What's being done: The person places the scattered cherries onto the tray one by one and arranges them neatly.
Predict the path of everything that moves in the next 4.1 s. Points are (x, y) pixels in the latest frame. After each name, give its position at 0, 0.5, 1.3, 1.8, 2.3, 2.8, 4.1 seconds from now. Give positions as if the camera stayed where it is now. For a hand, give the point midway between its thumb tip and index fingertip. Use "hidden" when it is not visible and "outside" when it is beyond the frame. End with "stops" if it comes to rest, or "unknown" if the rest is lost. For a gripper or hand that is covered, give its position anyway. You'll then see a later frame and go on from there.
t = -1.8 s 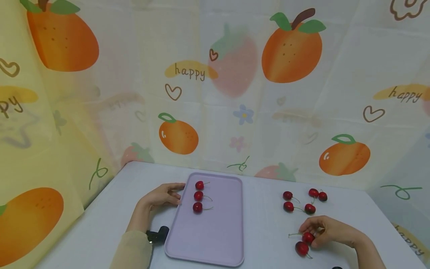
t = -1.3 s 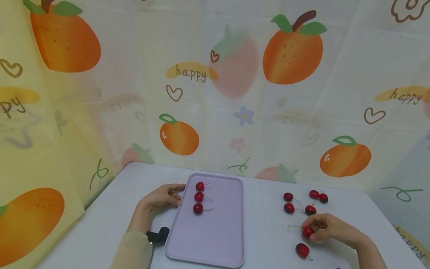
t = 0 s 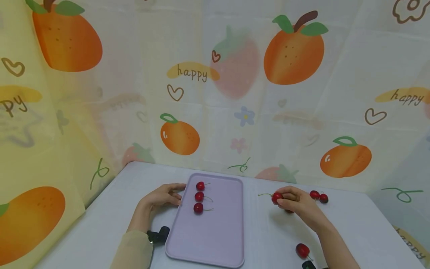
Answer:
red cherry with stem: (277, 198) (257, 195) (227, 202) (212, 207) (201, 213) (198, 219) (197, 221)
right hand: (272, 196) (251, 191) (222, 199) (208, 204) (197, 208) (194, 215) (194, 217)

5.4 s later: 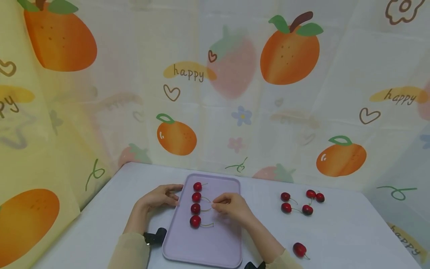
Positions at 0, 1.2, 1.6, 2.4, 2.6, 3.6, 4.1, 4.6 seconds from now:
red cherry with stem: (299, 250) (299, 250) (299, 250) (299, 249) (299, 249) (296, 244) (290, 237) (279, 225)
right hand: (209, 203) (284, 203) (292, 224) (293, 241) (292, 242) (290, 239) (284, 232) (274, 220)

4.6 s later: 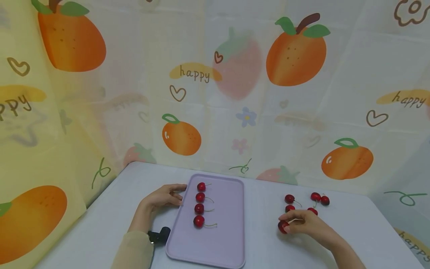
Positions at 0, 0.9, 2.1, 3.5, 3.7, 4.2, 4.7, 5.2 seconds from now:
red cherry with stem: (284, 226) (256, 213) (222, 214) (197, 235) stops
right hand: (278, 222) (252, 208) (217, 209) (192, 231) (192, 233) (191, 233) (192, 231) (195, 228)

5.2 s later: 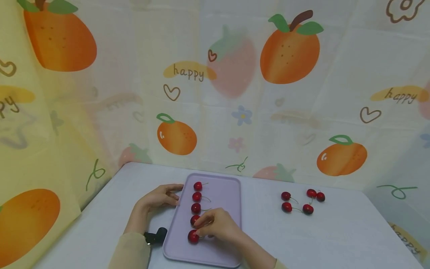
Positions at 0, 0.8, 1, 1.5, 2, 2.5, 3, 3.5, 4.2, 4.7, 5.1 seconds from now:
red cherry with stem: (286, 207) (286, 207) (286, 207) (286, 207) (286, 207) (286, 207) (287, 209) (287, 211) (285, 209) (279, 206) (270, 200)
right hand: (192, 228) (215, 212) (228, 207) (263, 199) (286, 198) (291, 202) (292, 205) (292, 209) (289, 212) (282, 208) (273, 202)

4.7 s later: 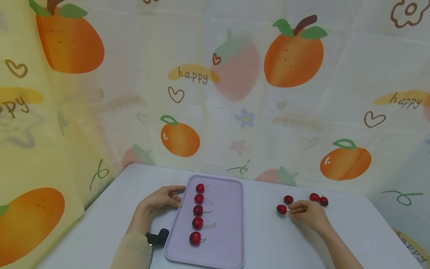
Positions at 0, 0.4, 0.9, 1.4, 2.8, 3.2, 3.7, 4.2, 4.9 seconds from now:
red cherry with stem: (282, 209) (272, 203) (257, 198) (240, 191) (219, 182) (222, 186) (222, 190) stops
right hand: (285, 211) (275, 206) (260, 199) (243, 192) (223, 184) (226, 187) (225, 190) (226, 189) (239, 182)

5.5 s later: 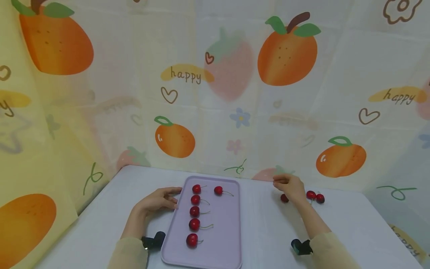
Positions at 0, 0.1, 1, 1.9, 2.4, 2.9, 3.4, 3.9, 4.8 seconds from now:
dark red cherry with stem: (308, 211) (308, 211) (308, 211) (308, 211) (309, 210) (308, 212) (303, 213) (292, 208) (259, 198)
right hand: (270, 180) (275, 180) (311, 198) (308, 201) (306, 202) (304, 202) (298, 202) (291, 199) (263, 191)

